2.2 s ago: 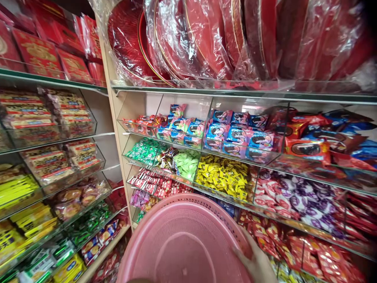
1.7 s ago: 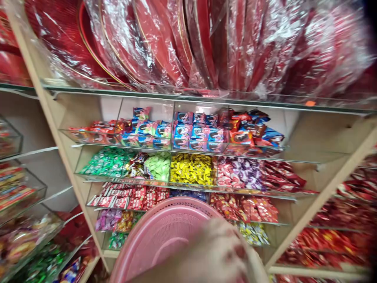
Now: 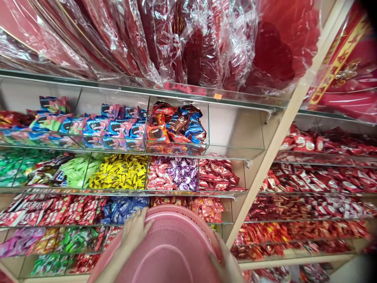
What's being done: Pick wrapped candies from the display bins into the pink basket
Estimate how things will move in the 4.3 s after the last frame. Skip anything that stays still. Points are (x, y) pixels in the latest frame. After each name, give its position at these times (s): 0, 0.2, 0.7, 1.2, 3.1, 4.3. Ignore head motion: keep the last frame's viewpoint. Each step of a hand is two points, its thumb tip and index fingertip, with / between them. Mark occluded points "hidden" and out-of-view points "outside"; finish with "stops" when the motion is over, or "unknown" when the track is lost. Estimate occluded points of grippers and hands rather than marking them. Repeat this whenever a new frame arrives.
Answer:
pink plastic basket: (162, 252) (162, 253) (165, 255) (164, 252) (165, 268) (164, 258)
left hand: (151, 217)/(147, 209) (150, 219)/(146, 211) (152, 222)/(145, 215) stops
right hand: (212, 250)/(213, 233) (212, 248)/(213, 232) (203, 223)/(202, 207) (175, 180)/(179, 171) (165, 254)/(160, 249) (173, 174)/(171, 169)

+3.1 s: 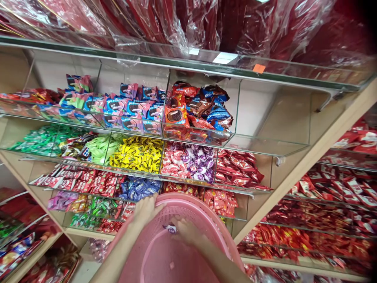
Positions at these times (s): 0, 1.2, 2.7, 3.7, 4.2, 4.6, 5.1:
pink plastic basket: (174, 246) (173, 237) (173, 253) (173, 235) (172, 237) (172, 243) (172, 252)
purple and white wrapped candy: hidden hidden hidden hidden (193, 149) (197, 152) (177, 213)
right hand: (174, 234)/(170, 229) (187, 162)/(185, 156) (174, 242)/(170, 233) (191, 148)/(199, 153) (191, 148)/(197, 153) (194, 153)/(201, 151) (179, 220)/(176, 212)

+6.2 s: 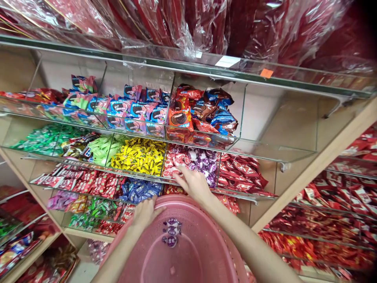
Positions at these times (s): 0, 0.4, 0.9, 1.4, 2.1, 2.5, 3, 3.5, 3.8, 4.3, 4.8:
pink plastic basket: (174, 247) (174, 247) (172, 254) (172, 252) (173, 257) (172, 255) (171, 244) (171, 239) (172, 242) (173, 250) (173, 255)
purple and white wrapped candy: hidden hidden (176, 150) (180, 152) (184, 237) (183, 236) stops
purple and white wrapped candy: hidden hidden hidden hidden hidden hidden hidden hidden (198, 158) (202, 163) (183, 224)
right hand: (175, 175)/(177, 168) (172, 152)/(181, 155) (173, 151)/(179, 153) (177, 152)/(184, 154) (185, 240)/(189, 243) unknown

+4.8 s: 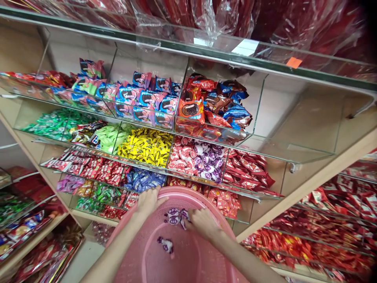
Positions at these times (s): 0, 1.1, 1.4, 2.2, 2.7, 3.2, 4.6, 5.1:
pink plastic basket: (174, 241) (175, 242) (174, 240) (173, 228) stops
purple and white wrapped candy: (166, 244) (167, 235) (170, 234) (179, 230) stops
purple and white wrapped candy: hidden hidden hidden (199, 150) (198, 149) (199, 150) (180, 220) (180, 220)
right hand: (186, 217)/(192, 217) (170, 240)/(172, 240) unknown

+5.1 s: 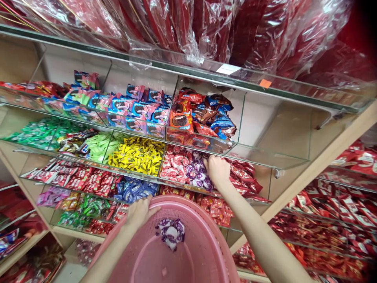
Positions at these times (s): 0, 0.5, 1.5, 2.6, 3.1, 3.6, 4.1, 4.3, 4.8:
pink plastic basket: (165, 246) (165, 255) (165, 250) (165, 249) (165, 252) (165, 256) (164, 251) stops
purple and white wrapped candy: (206, 160) (207, 164) (180, 228) (180, 228) (180, 228) hidden hidden hidden hidden
purple and white wrapped candy: hidden hidden hidden (210, 163) (211, 165) (189, 225) (183, 236) (181, 240) (186, 251)
right hand: (204, 160)/(211, 163) (205, 166)/(213, 164) (178, 207)/(184, 197) (209, 164)/(213, 164) (209, 167)/(216, 164) (190, 229)/(192, 225) unknown

